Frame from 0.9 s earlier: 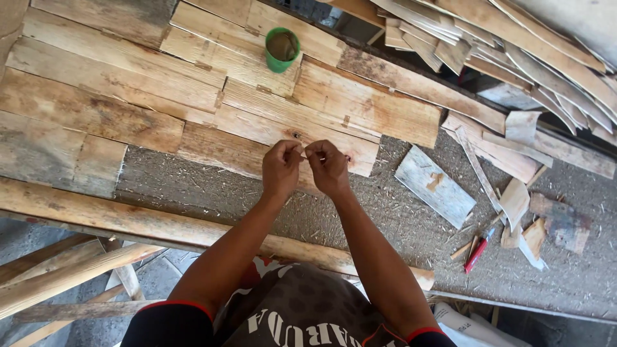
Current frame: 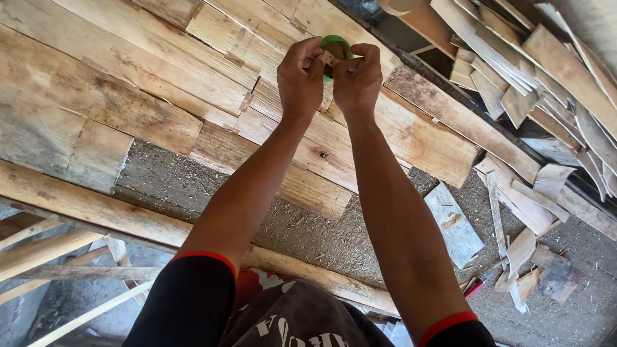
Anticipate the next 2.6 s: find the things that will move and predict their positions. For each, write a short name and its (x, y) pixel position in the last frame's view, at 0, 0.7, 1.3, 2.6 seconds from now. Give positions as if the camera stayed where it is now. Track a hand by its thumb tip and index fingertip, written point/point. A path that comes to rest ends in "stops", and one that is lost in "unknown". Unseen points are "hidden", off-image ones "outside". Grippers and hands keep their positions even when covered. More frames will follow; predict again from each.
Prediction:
small strip of brown paper tape: (330, 59) (337, 64) (332, 65) (327, 112)
left hand: (323, 56)/(320, 37) (327, 53)/(301, 45) (326, 59)/(315, 38) (325, 105)/(312, 87)
right hand: (342, 62)/(354, 50) (349, 70)/(361, 57) (341, 66)/(353, 50) (334, 113)/(330, 113)

